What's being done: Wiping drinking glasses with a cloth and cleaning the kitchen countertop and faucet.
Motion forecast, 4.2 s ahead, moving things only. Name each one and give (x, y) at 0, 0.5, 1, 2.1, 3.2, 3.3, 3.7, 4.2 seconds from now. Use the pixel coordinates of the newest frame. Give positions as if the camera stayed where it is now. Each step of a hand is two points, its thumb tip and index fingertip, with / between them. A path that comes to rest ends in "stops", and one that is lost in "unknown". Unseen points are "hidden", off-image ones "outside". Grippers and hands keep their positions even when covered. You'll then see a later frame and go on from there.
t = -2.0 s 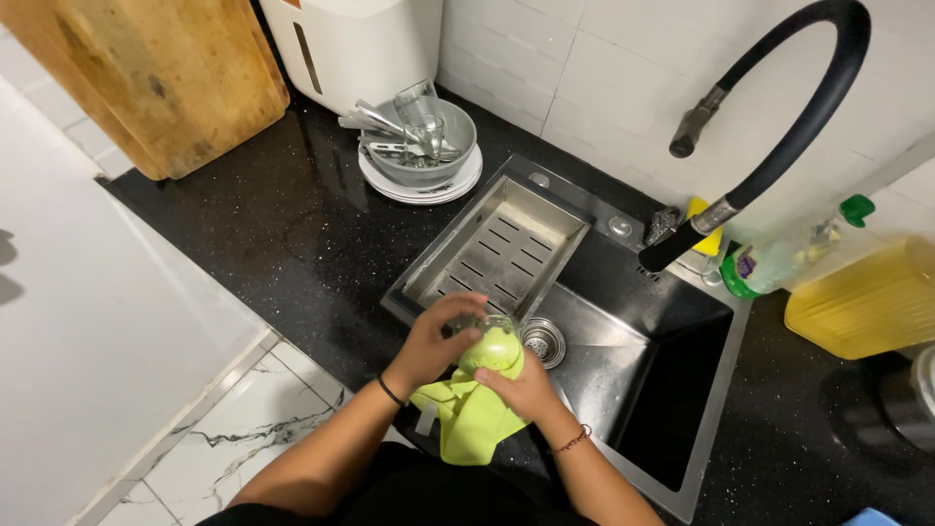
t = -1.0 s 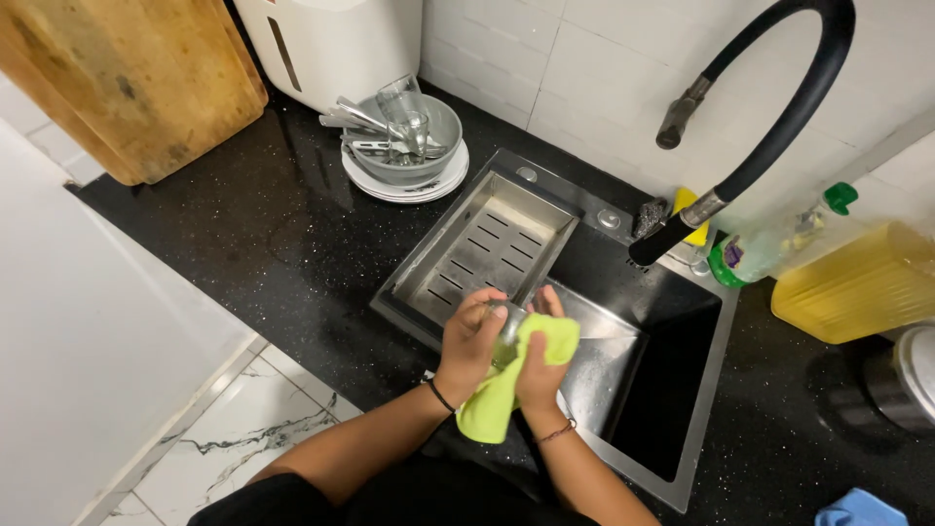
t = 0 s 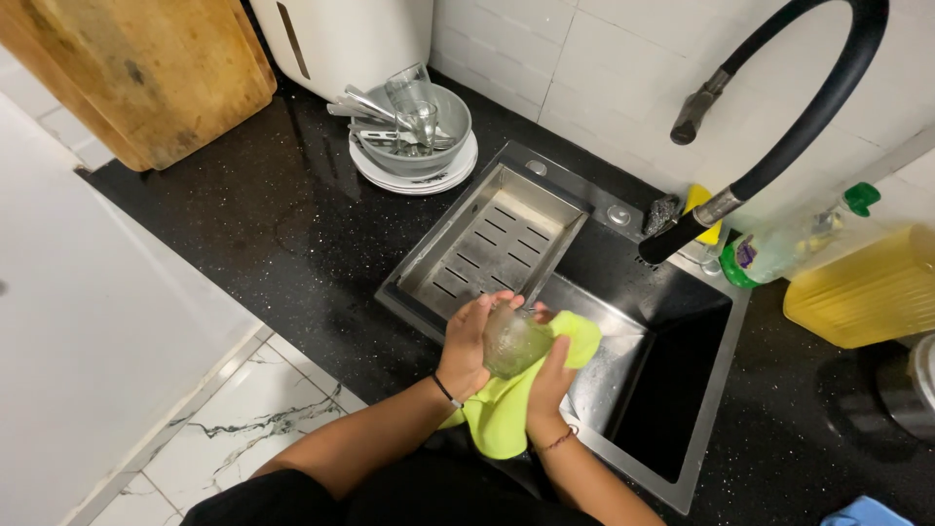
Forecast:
clear glass mug: (514, 340) (509, 341) (512, 335) (495, 317) (516, 348) (517, 338) (517, 340) (498, 320)
lime green cloth: (513, 394) (513, 398) (510, 393) (505, 383) (507, 402) (505, 398) (509, 394) (495, 389)
left hand: (488, 297)/(511, 302) (485, 301)/(502, 310) (504, 333)/(508, 306) (506, 361)/(499, 349) (486, 335)/(497, 352) (484, 325)/(495, 340) (473, 322)/(490, 337) (463, 313)/(479, 324)
right hand: (563, 334)/(546, 314) (546, 339)/(545, 328) (557, 350)/(548, 310) (548, 326)/(539, 312) (561, 315)/(516, 303) (565, 322)/(521, 308) (573, 353)/(563, 307) (528, 336)/(524, 304)

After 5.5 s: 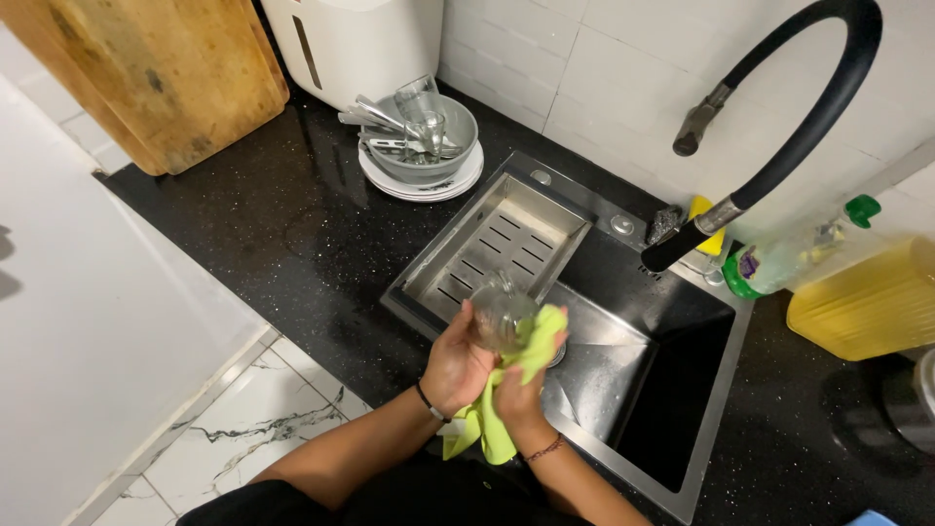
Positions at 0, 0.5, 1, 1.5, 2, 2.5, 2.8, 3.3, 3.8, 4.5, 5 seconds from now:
clear glass mug: (503, 314) (512, 338) (500, 319) (495, 323) (488, 331) (490, 329) (493, 324) (480, 317) (428, 202) (425, 89) (382, 96)
lime green cloth: (504, 389) (502, 401) (503, 389) (487, 400) (487, 404) (481, 407) (488, 397) (481, 400) (473, 411) stops
left hand: (465, 301)/(500, 299) (479, 311)/(515, 318) (494, 329)/(492, 296) (487, 310)/(487, 305) (485, 325)/(479, 310) (484, 311)/(485, 315) (489, 319)/(487, 306) (470, 312)/(479, 304) (439, 220)/(408, 176) (423, 80)/(397, 71) (365, 75)/(358, 78)
right hand: (522, 360)/(564, 317) (558, 326)/(514, 319) (545, 319)/(524, 311) (474, 362)/(489, 346) (470, 374)/(480, 355) (453, 373)/(471, 342) (475, 361)/(477, 342) (462, 361)/(470, 342) (449, 373)/(458, 357) stops

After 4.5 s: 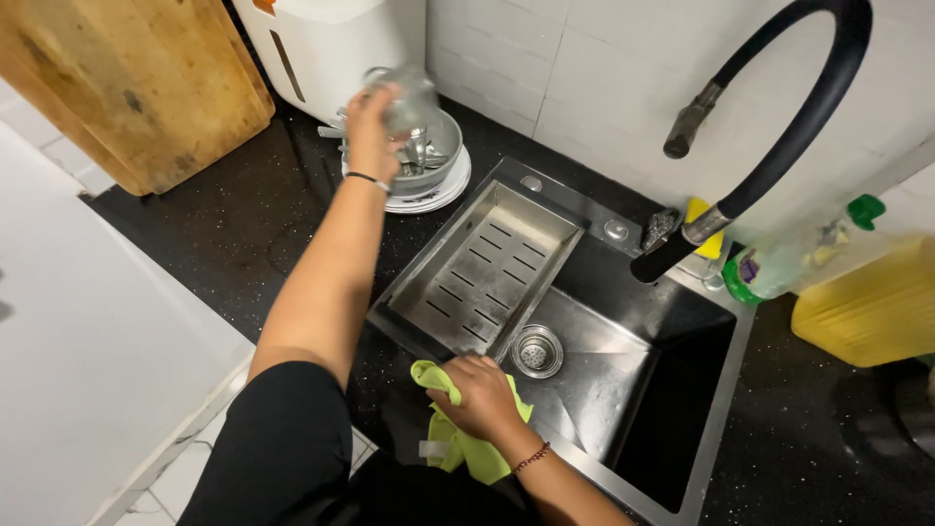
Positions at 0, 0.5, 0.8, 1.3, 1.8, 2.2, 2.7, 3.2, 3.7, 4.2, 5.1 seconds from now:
clear glass mug: (402, 101) (361, 109) (360, 106) (362, 112) (381, 128) (387, 132) (384, 136) stops
lime green cloth: (466, 431) (463, 428) (465, 424) (465, 425) (464, 425) (463, 426) (462, 426) (463, 424) (460, 421) (388, 378) (406, 459)
left hand: (398, 92)/(374, 84) (342, 88)/(336, 91) (356, 84)/(345, 88) (370, 106)/(357, 107) (395, 128)/(380, 129) (402, 135)/(387, 136) (402, 147)/(386, 135) (433, 302)/(420, 269) (432, 381)/(447, 348) (312, 339)/(320, 311) (324, 404)/(336, 395)
right hand: (430, 395)/(439, 375) (433, 393)/(441, 374) (434, 391)/(442, 371) (434, 388)/(443, 369) (432, 389)/(441, 369) (431, 390)/(441, 369) (431, 390)/(442, 369) (431, 386)/(441, 361) (445, 385)/(455, 354) (447, 388)/(445, 372) (507, 484)/(506, 472)

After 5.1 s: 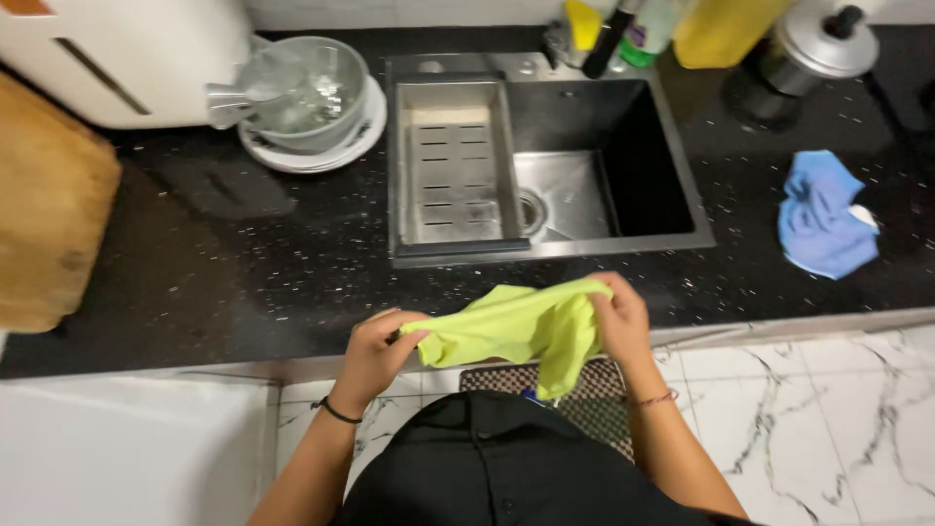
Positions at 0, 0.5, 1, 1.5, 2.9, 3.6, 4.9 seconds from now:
lime green cloth: (514, 327) (616, 278) (651, 271) (686, 243) (588, 280) (621, 331) (617, 296)
left hand: (424, 334)/(428, 320) (505, 277)/(513, 256) (542, 265)/(547, 251) (591, 307)/(594, 286) (541, 368)/(542, 336) (496, 300)/(499, 290) (489, 249)/(482, 225)
right hand: (592, 294)/(585, 287) (726, 277)/(730, 258) (751, 259)/(746, 256) (810, 286)/(784, 268) (689, 316)/(674, 284) (749, 265)/(747, 266) (744, 269)/(748, 261)

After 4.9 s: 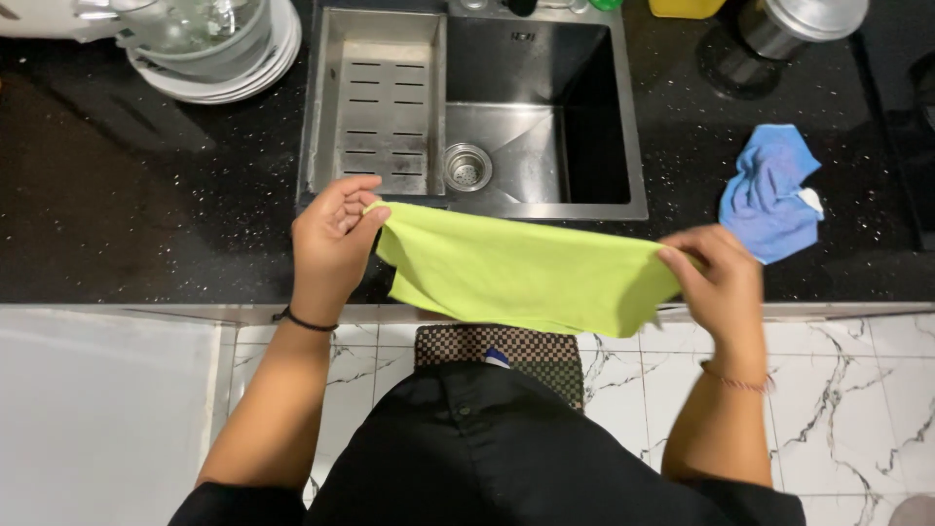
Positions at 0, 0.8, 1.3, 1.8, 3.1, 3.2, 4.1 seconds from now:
lime green cloth: (523, 272) (502, 266) (492, 271) (514, 245) (557, 226) (545, 264) (531, 273)
left hand: (387, 211)/(380, 184) (385, 217)/(381, 192) (390, 221)/(381, 201) (370, 194)/(363, 160) (411, 231)/(408, 210) (413, 296)/(418, 272) (518, 330)/(540, 281)
right hand: (664, 252)/(669, 244) (637, 259)/(634, 268) (617, 263)/(618, 283) (704, 242)/(698, 244) (791, 260)/(784, 262) (745, 294)/(741, 296) (573, 315)/(584, 267)

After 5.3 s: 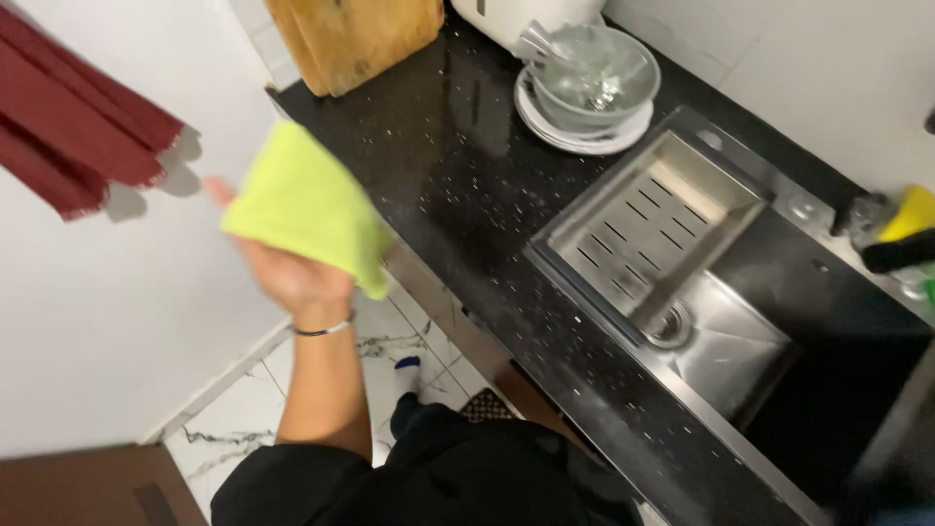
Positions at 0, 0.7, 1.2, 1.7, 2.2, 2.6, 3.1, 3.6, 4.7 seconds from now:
lime green cloth: (307, 205) (232, 144) (246, 156) (242, 137) (285, 46) (370, 106) (374, 111) (375, 109) hidden
blue cloth: hidden (408, 157) (415, 59) (431, 107) (427, 122) (462, 167) (479, 173) (456, 235) outside
left hand: (228, 223)/(212, 178) (157, 111)/(197, 98) (183, 125)/(206, 110) (174, 106)/(199, 92) (265, 52)/(280, 21) (418, 168)/(423, 129) (414, 160)/(422, 128) (408, 159)/(413, 124) (572, 335)/(577, 285)
right hand: (776, 385)/(798, 378) (403, 211)/(431, 165) (402, 80)/(422, 53) (426, 144)/(453, 112) (425, 153)/(452, 123) (456, 195)/(495, 173) (470, 194)/(509, 176) (420, 288)/(438, 254) outside

